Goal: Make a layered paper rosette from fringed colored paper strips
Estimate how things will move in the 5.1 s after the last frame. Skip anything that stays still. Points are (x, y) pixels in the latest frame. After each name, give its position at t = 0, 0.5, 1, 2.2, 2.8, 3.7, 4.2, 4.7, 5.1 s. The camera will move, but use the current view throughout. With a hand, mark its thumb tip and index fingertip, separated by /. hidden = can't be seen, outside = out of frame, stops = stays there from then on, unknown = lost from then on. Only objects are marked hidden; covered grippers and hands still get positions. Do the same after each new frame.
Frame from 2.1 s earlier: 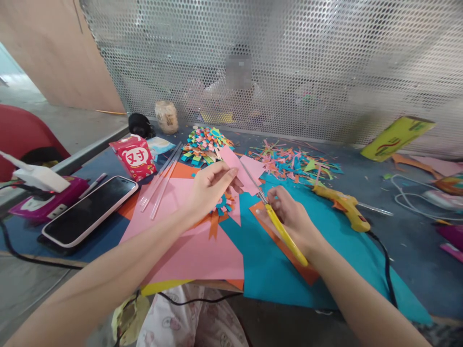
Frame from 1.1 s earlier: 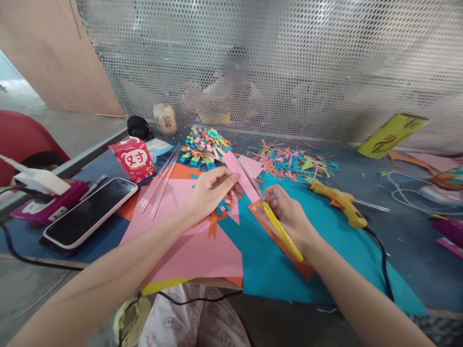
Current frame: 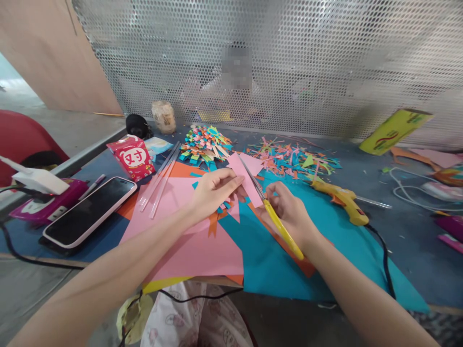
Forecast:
scissors with yellow and red handles: (267, 204) (266, 203) (275, 190) (288, 227) (288, 227) (288, 227) (287, 225) (286, 223) (296, 207)
pink paper strip: (245, 179) (246, 182) (236, 176) (233, 171) (232, 170) (232, 170) (222, 166) (221, 162) (217, 154)
left hand: (256, 178)/(242, 190) (255, 181)/(244, 193) (240, 176)/(234, 185) (227, 176)/(230, 174) (226, 175)/(230, 173) (227, 175)/(229, 174) (225, 168)/(225, 171) (226, 166)/(223, 169) (214, 151)/(211, 153)
right hand: (254, 209)/(266, 201) (258, 209)/(268, 201) (262, 191)/(278, 189) (284, 201)/(279, 195) (275, 188)/(262, 185) (291, 152)/(285, 152) (295, 220)/(288, 214) (312, 242)/(296, 227) (283, 208)/(292, 205)

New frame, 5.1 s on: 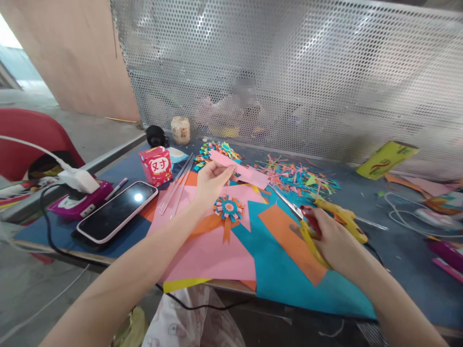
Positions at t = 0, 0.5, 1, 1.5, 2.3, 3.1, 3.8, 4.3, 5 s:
scissors with yellow and red handles: (304, 222) (278, 199) (294, 190) (281, 203) (277, 208) (275, 210) stops
pink paper strip: (237, 169) (239, 165) (251, 185) (250, 190) (237, 163) (238, 165) stops
left hand: (235, 166)/(232, 167) (236, 166)/(232, 166) (246, 186)/(252, 170) (256, 196)/(253, 188) (248, 167)/(241, 174) (252, 170)/(245, 177) stops
right hand: (292, 222)/(300, 219) (261, 201)/(272, 198) (266, 198)/(278, 192) (259, 208)/(273, 200) (258, 214)/(268, 207) (259, 217)/(269, 211) stops

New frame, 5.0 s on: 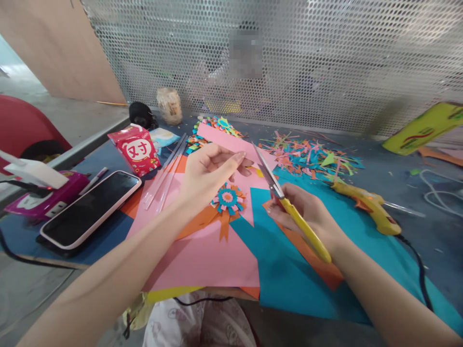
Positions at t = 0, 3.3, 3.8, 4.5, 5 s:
scissors with yellow and red handles: (284, 202) hidden (280, 206) (278, 212) (276, 214)
pink paper strip: (236, 145) (239, 134) (243, 135) (236, 142) (236, 144)
left hand: (255, 151)/(243, 160) (242, 152)/(237, 165) (241, 152)/(235, 165) (240, 148)/(234, 157) (236, 150)/(231, 159)

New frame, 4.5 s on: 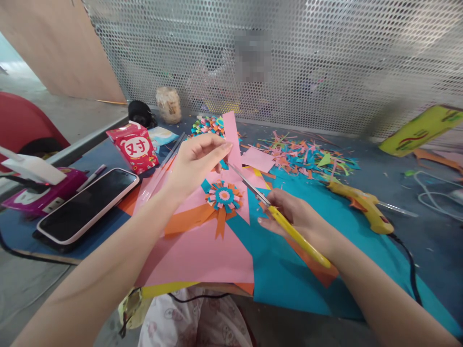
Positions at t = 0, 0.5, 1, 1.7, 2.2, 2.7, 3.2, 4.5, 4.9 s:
scissors with yellow and red handles: (273, 210) (271, 211) (270, 210) (282, 200) (303, 209) stops
pink paper strip: (232, 140) (233, 142) (225, 138) (246, 167) (268, 192) (252, 207) (269, 199) (253, 237) (256, 225)
layered paper rosette: (224, 196) (224, 196) (224, 196) (224, 196) (224, 196) (224, 198) (234, 183) (252, 181) (246, 173)
left hand: (236, 146)/(230, 155) (232, 148)/(227, 157) (226, 138)/(222, 148) (244, 173)/(239, 176) unknown
right hand: (255, 220)/(271, 214) (252, 221)/(269, 216) (254, 218)/(271, 213) (273, 189)/(277, 185) (275, 191)/(276, 195) (256, 203)/(261, 206) (277, 192)/(281, 194) (256, 214)/(252, 217) (251, 217)/(249, 213)

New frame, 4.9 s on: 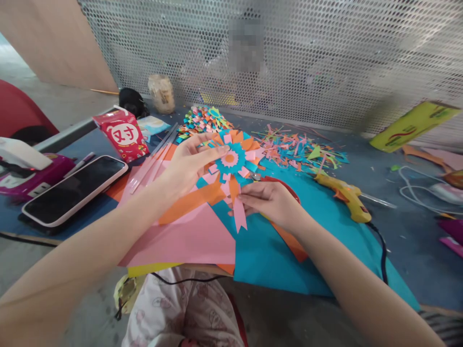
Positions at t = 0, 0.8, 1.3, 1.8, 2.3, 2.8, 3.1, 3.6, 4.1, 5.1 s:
pink paper strip: (239, 209) (238, 220) (237, 217) (238, 221) (239, 224) stops
layered paper rosette: (230, 159) (240, 175) stops
left hand: (232, 148)/(222, 138) (242, 162)/(234, 153) (239, 162)/(226, 148) (238, 162)/(227, 148) (238, 164)/(228, 148) stops
right hand: (233, 201)/(233, 199) (236, 198)/(237, 193) (245, 194)/(242, 194) (240, 200)/(245, 196) (238, 204)/(259, 202) (237, 204)/(260, 200) (238, 206)/(255, 200) (238, 205)/(257, 200) (240, 204)/(264, 197) (238, 202)/(263, 200)

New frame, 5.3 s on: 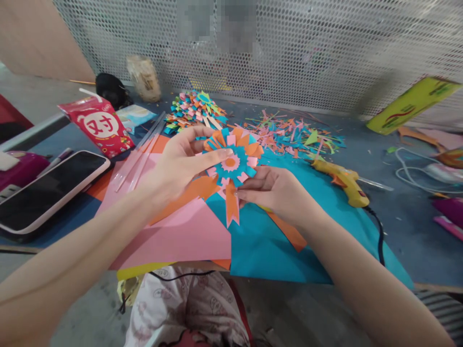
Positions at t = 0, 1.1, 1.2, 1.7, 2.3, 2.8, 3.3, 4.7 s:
scissors with yellow and red handles: hidden hidden hidden hidden (261, 184) (258, 178) (255, 174) (261, 171)
pink paper strip: (232, 218) (229, 213) (230, 213) (233, 189) (223, 155) (207, 142) (201, 142) (206, 156)
layered paper rosette: (231, 162) (232, 163) (231, 164) (205, 139) (203, 154) (202, 165) stops
left hand: (232, 152)/(218, 136) (231, 153)/(218, 138) (230, 154)/(216, 138) (206, 134)/(192, 123) (227, 154)/(224, 161) (210, 140)/(212, 148) (204, 135)/(208, 144) (212, 148)/(213, 154)
right hand: (232, 195)/(255, 189) (234, 196)/(256, 188) (234, 196)/(260, 189) (237, 194)/(235, 180) (249, 179)/(252, 169) (261, 185)/(265, 178) (246, 185)/(260, 171) (254, 174)/(271, 172)

